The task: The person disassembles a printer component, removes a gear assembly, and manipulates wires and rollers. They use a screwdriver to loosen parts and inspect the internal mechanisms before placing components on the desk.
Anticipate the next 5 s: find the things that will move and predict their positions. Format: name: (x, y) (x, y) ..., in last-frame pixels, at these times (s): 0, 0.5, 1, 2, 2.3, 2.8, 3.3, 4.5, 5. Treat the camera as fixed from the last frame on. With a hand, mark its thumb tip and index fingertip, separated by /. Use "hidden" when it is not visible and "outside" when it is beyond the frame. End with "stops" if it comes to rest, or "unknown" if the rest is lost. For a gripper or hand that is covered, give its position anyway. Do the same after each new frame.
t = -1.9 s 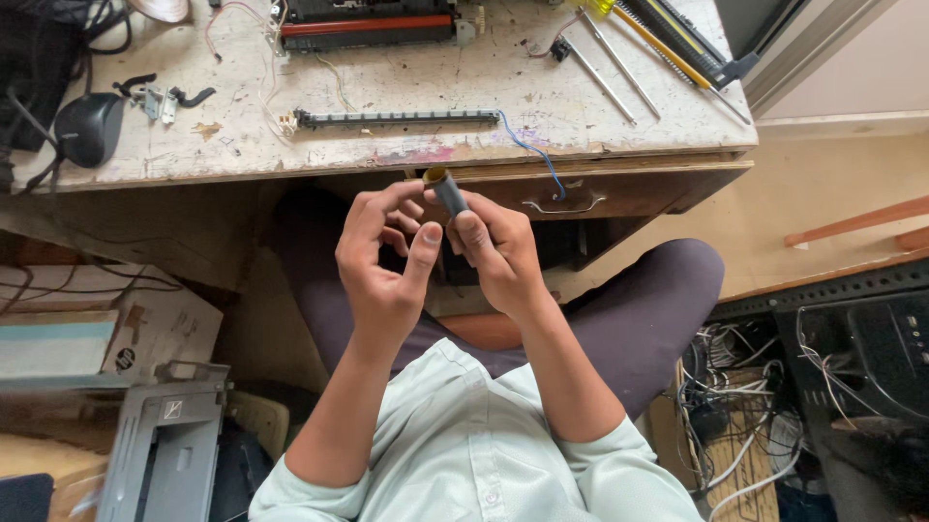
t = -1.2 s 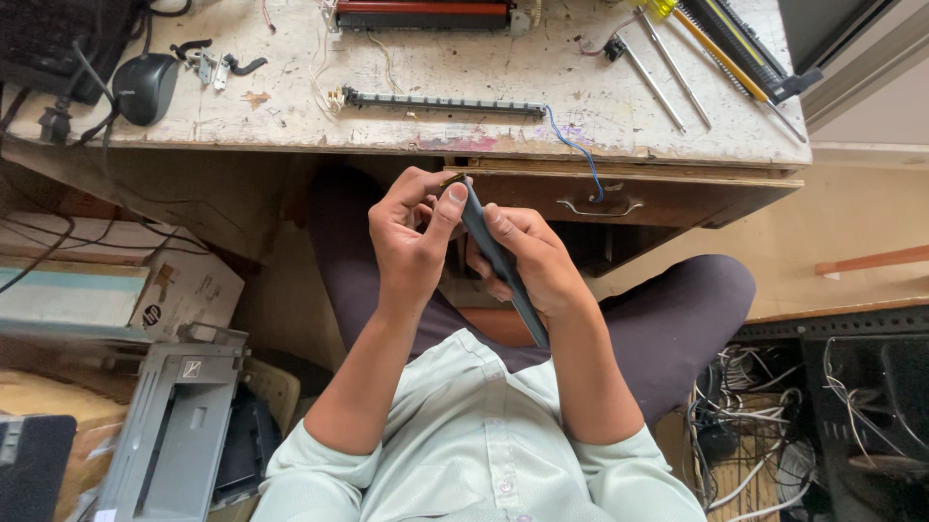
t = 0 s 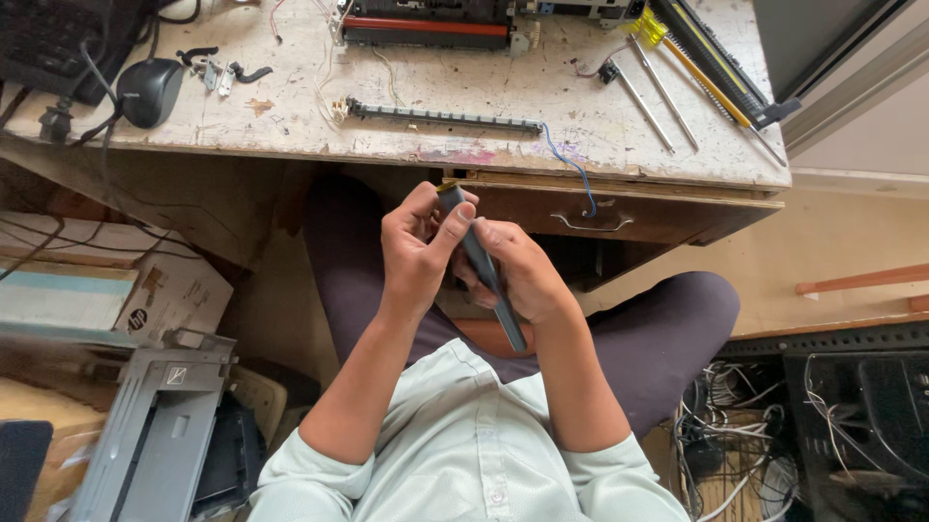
grey fuser film sleeve tube: (485, 268) (466, 230) (467, 233) (449, 231) (448, 229) (449, 223) (438, 199) (431, 92) (431, 95)
brown wooden drawer with metal handle: (604, 215) (604, 215) (604, 215) (604, 215) (604, 215) (604, 215) (604, 215) (609, 233) (626, 248)
left hand: (463, 206)/(467, 205) (455, 199)/(468, 195) (454, 195)/(454, 207) (426, 183)/(426, 199) (424, 182)/(427, 198) (422, 186)/(433, 195) (430, 191)/(439, 180) (472, 64)/(466, 73) (465, 91)/(463, 97)
right hand: (485, 222)/(461, 254) (478, 218)/(452, 240) (486, 208)/(450, 244) (471, 228)/(447, 260) (469, 231)/(448, 259) (456, 241)/(453, 249) (446, 241)/(460, 227) (559, 249)/(580, 240) (570, 246)/(580, 239)

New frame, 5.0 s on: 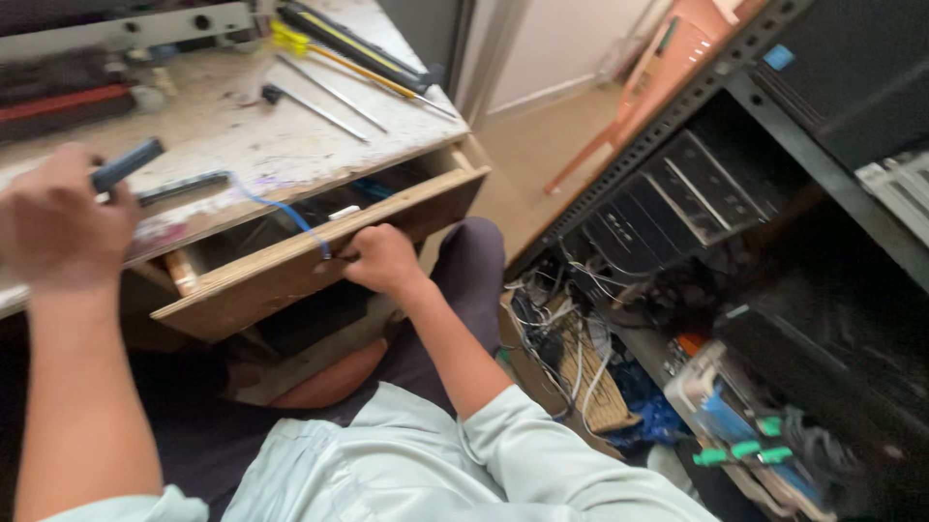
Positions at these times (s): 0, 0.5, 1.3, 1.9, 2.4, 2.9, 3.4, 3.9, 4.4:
grey fuser film sleeve tube: (51, 200) (38, 235) (60, 205) (71, 212) (43, 210) (32, 225) (21, 190) (12, 159) outside
brown wooden drawer with metal handle: (337, 254) (325, 257) outside outside outside outside outside hidden hidden
blue wire: (286, 209) (286, 209) (239, 196) hidden hidden (164, 111) (138, 54) (108, 63) hidden
left hand: (99, 177)/(102, 184) (81, 229)/(85, 227) (90, 190)/(77, 177) (120, 205)/(103, 199) (88, 181)/(81, 170) (77, 187)/(79, 192) (76, 144)/(71, 154) (93, 137)/(58, 119) (38, 42)/outside
right hand: (332, 263)/(340, 252) (297, 254)/(321, 238) (303, 166)/(311, 179) unknown

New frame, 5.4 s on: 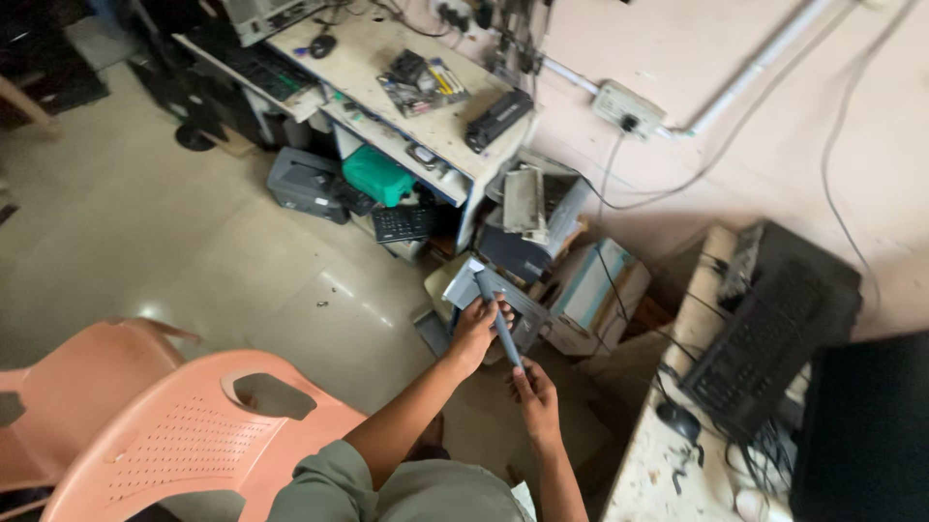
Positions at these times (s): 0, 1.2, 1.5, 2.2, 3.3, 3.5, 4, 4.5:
grey fuser film sleeve tube: (498, 320) (175, 155) (133, 123) (120, 115) outside outside outside outside
left hand: (495, 305)/(503, 301) (161, 158)/(151, 150) (132, 123)/(125, 120) (106, 111)/(99, 108) outside outside outside outside
right hand: (515, 371)/(512, 363) (186, 165)/(188, 165) (147, 135)/(152, 134) (133, 132)/(138, 129) outside outside outside outside

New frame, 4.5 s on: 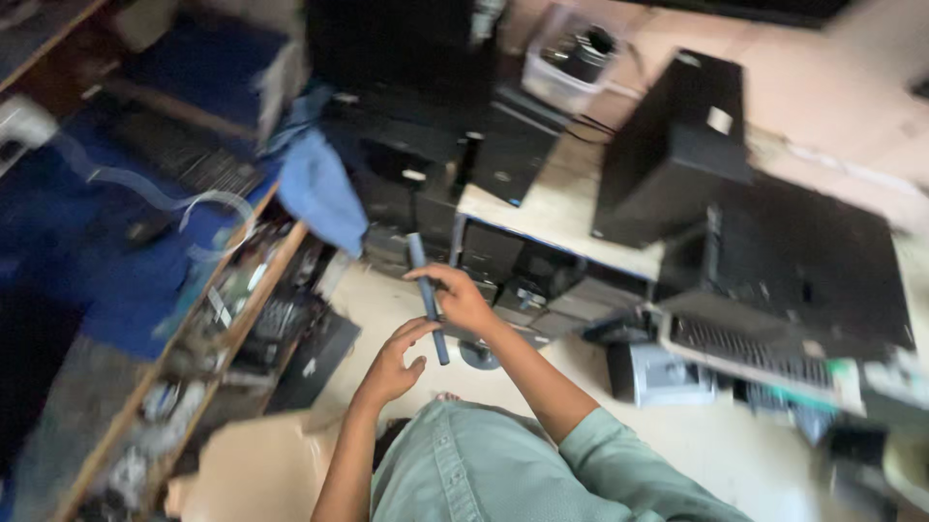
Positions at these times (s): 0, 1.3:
grey fuser film sleeve tube: (428, 299) (399, 337)
left hand: (422, 364)/(435, 326) (388, 321)/(395, 341)
right hand: (446, 300)/(413, 279) (380, 364)/(404, 322)

